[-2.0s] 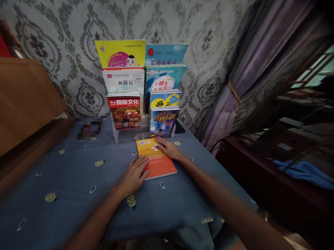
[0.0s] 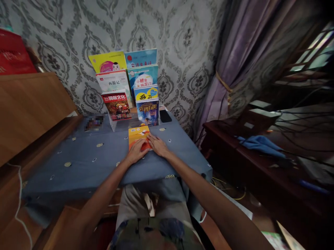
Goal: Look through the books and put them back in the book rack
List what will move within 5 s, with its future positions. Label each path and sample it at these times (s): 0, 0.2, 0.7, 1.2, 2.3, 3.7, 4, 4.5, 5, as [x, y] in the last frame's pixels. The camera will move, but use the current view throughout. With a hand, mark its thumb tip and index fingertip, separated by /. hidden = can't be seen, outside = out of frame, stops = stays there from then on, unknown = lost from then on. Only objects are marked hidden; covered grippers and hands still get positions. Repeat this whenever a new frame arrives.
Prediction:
orange and yellow paperback book: [140, 139] [139, 138] [140, 140] [140, 140] [140, 142] [142, 146] stops
left hand: [149, 148]/[149, 144] [141, 152]/[139, 142] [137, 154]/[134, 142] [136, 154]/[135, 144] [136, 158]/[136, 151] [134, 140]/[135, 135] stops
right hand: [148, 142]/[145, 137] [149, 144]/[145, 139] [149, 146]/[146, 140] [144, 154]/[146, 141] [147, 157]/[147, 144] [143, 136]/[142, 131] [142, 137]/[140, 132] [144, 145]/[141, 139] [146, 158]/[142, 146]

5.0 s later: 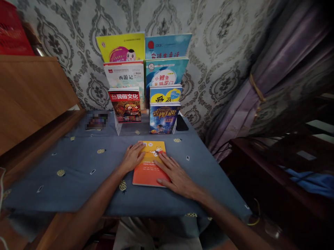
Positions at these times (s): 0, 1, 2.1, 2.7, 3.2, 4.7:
orange and yellow paperback book: [151, 161] [154, 176] [158, 140] [155, 142] [154, 131] [155, 153]
left hand: [143, 152]/[146, 146] [147, 161]/[152, 153] [141, 130]/[150, 130] [140, 126]/[149, 130] [140, 130]/[143, 129] [146, 174]/[150, 156]
right hand: [157, 181]/[153, 161] [167, 200]/[155, 184] [172, 123]/[167, 129] [163, 132]/[159, 127] [163, 134]/[158, 129] [157, 146]/[156, 139]

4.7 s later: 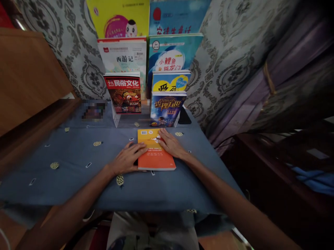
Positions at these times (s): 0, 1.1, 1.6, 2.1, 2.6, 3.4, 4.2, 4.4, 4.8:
left hand: [145, 169]/[150, 150] [159, 144]/[160, 136] [163, 165]/[164, 147] [153, 178]/[162, 158] [126, 151]/[132, 146] [139, 166]/[139, 151] [139, 162]/[139, 153] [139, 163]/[138, 152] [133, 148]/[136, 143]
right hand: [157, 140]/[157, 131] [161, 164]/[161, 144] [161, 164]/[161, 146] [160, 183]/[159, 164] [138, 183]/[136, 167] [153, 144]/[151, 136] [155, 171]/[151, 156] [149, 164]/[144, 154] [145, 160]/[142, 147]

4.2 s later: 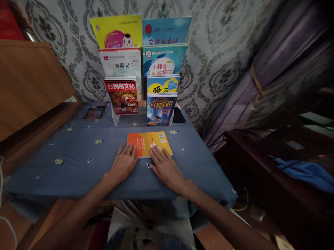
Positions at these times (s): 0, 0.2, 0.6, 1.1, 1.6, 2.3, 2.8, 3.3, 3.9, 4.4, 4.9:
orange and yellow paperback book: [149, 144] [149, 144] [149, 144] [149, 144] [149, 144] [149, 144] [149, 144] [149, 144] [148, 146] [146, 151] [151, 158]
left hand: [137, 157]/[136, 149] [136, 157]/[136, 148] [131, 144]/[134, 140] [120, 154]/[130, 150] [120, 158]/[130, 155] [161, 154]/[172, 157] [159, 136]/[166, 136] [165, 154]/[172, 148] [154, 155]/[155, 145] [138, 146]/[137, 138] [141, 150]/[141, 147]
right hand: [151, 164]/[148, 152] [145, 158]/[141, 149] [142, 155]/[140, 143] [141, 156]/[140, 144] [156, 152]/[152, 146] [177, 144]/[170, 145] [177, 144]/[170, 145] [175, 145]/[168, 146] [167, 150]/[163, 144] [163, 147]/[159, 146] [168, 151]/[165, 149]

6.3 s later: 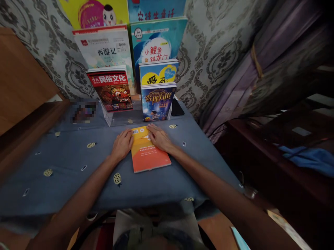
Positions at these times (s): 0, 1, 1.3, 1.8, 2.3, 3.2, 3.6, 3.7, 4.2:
orange and yellow paperback book: [148, 147] [156, 184] [158, 186] [150, 133] [148, 129] [147, 135] [146, 133] [143, 131] [143, 131]
left hand: [132, 136]/[135, 133] [133, 216]/[141, 177] [139, 202]/[144, 174] [129, 123]/[140, 125] [129, 118]/[140, 117] [136, 122]/[138, 121] [139, 121]/[137, 119] [137, 121]/[133, 118] [129, 121]/[134, 123]
right hand: [149, 134]/[144, 128] [157, 163]/[151, 153] [163, 168]/[155, 160] [176, 125]/[157, 128] [167, 116]/[154, 120] [162, 116]/[151, 123] [164, 117]/[152, 125] [156, 123]/[150, 122] [148, 128]/[148, 119]

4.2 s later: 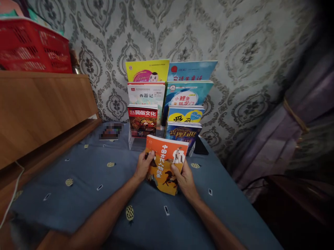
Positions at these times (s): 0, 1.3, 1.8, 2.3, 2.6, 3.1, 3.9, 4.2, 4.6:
orange and yellow paperback book: [165, 165] [165, 167] [167, 167] [167, 170] [161, 175] [160, 178] [151, 177] stops
left hand: [154, 151]/[156, 153] [159, 153]/[158, 151] [160, 156]/[154, 148] [161, 157]/[153, 146] [166, 165]/[161, 154] [170, 180]/[168, 165] [160, 192]/[162, 181] [161, 189]/[159, 185] [161, 187]/[160, 184]
right hand: [171, 162]/[170, 152] [177, 158]/[172, 151] [181, 157]/[173, 152] [179, 155]/[165, 154] [174, 157]/[163, 157] [173, 156]/[162, 163] [180, 154]/[174, 164] [182, 153]/[174, 162] [185, 153]/[175, 160]

